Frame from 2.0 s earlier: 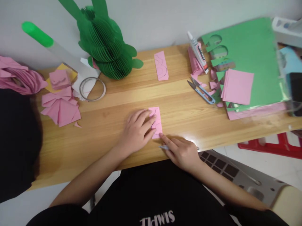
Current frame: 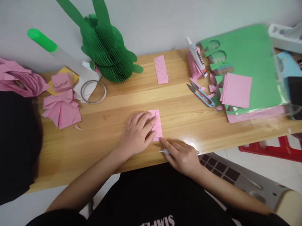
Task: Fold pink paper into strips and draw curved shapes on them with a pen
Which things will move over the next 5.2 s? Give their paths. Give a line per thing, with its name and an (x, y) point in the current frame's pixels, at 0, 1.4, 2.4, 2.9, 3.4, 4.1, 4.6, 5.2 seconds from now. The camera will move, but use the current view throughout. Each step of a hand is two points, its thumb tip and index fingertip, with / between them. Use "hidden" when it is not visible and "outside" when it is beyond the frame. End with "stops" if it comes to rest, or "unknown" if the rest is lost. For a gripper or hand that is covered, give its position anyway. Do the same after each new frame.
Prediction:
clear ballpoint pen: (179, 153) (178, 150) (174, 138) (172, 140) (185, 113) (181, 113) stops
left hand: (153, 130)/(156, 119) (155, 123)/(156, 121) stops
right hand: (164, 149)/(160, 138) (165, 146)/(160, 136) (158, 125)/(158, 115) (156, 124)/(157, 117) (163, 102)/(159, 112) (162, 109)/(158, 115) (162, 109)/(159, 113) (165, 107)/(161, 111)

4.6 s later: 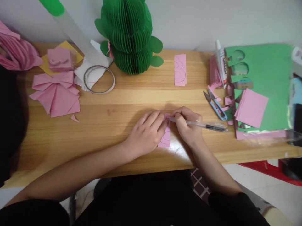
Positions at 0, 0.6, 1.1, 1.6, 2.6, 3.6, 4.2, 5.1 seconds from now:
clear ballpoint pen: (198, 124) (199, 124) (201, 123) (201, 124) (200, 124) (197, 141) (171, 159) (168, 160)
left hand: (164, 130)/(166, 120) (165, 130)/(166, 120) (164, 130)/(167, 120) (164, 129)/(166, 121) (165, 129)/(167, 121) (165, 130)/(166, 121) (165, 129)/(167, 122) (167, 117)/(167, 118)
right hand: (177, 114)/(172, 119) (179, 113)/(174, 117) (182, 112)/(175, 116) (181, 113)/(175, 117) (180, 113)/(175, 116) (177, 119)/(172, 119) (172, 141)/(164, 131) (171, 141)/(165, 131)

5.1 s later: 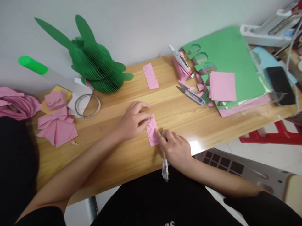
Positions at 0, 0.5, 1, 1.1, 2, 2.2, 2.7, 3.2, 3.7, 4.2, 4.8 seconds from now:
clear ballpoint pen: (165, 156) (166, 156) (166, 157) (167, 157) (183, 135) (178, 141) (180, 132) (175, 127) stops
left hand: (150, 118)/(152, 119) (144, 114)/(153, 117) (147, 113)/(153, 118) (147, 114)/(154, 118) (151, 122)/(153, 119) stops
right hand: (163, 138)/(155, 130) (163, 138)/(155, 130) (164, 137)/(157, 131) (164, 137)/(157, 131) (164, 121)/(162, 116) (160, 127)/(159, 122) (157, 120)/(156, 119) (151, 119)/(154, 121) stops

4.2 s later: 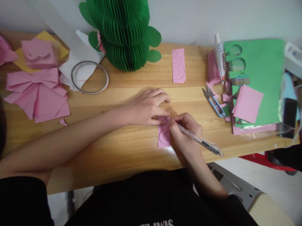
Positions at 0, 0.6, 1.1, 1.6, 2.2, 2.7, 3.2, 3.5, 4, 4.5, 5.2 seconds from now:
clear ballpoint pen: (196, 137) (195, 138) (196, 138) (196, 136) (198, 136) (204, 133) (199, 139) stops
right hand: (168, 120)/(171, 123) (167, 119)/(170, 123) (168, 121)/(169, 125) (167, 122)/(168, 125) (171, 119)/(172, 124) (177, 119)/(177, 123) (175, 122)/(175, 126) (173, 122)/(173, 127) (176, 121)/(176, 126) (176, 121)/(175, 125) (172, 124)/(173, 131)

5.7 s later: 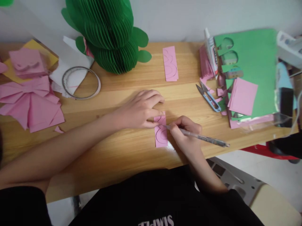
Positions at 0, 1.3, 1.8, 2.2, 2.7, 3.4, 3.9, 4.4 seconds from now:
clear ballpoint pen: (197, 136) (194, 136) (195, 134) (205, 136) (187, 144) (189, 135) (191, 135) (192, 135)
right hand: (172, 125)/(172, 131) (170, 123)/(170, 130) (171, 120)/(171, 124) (184, 116)/(180, 122) (165, 129)/(165, 125) (163, 127)/(161, 125) stops

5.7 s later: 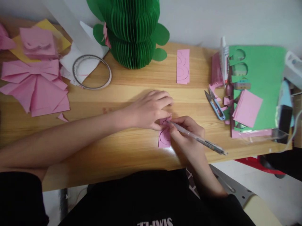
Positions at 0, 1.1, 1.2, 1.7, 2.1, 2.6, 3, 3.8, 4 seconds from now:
clear ballpoint pen: (198, 138) (199, 137) (200, 137) (193, 157) (187, 160) (193, 149) (191, 145) (194, 145) (194, 144)
left hand: (167, 125)/(166, 119) (167, 124)/(166, 118) (167, 124)/(165, 118) (166, 124)/(166, 118) (170, 119)/(167, 118) stops
right hand: (169, 125)/(169, 124) (170, 125)/(169, 124) (170, 125)/(170, 124) (172, 134)/(172, 127) (172, 136)/(169, 129) (170, 129)/(167, 126) (167, 126)/(165, 125) stops

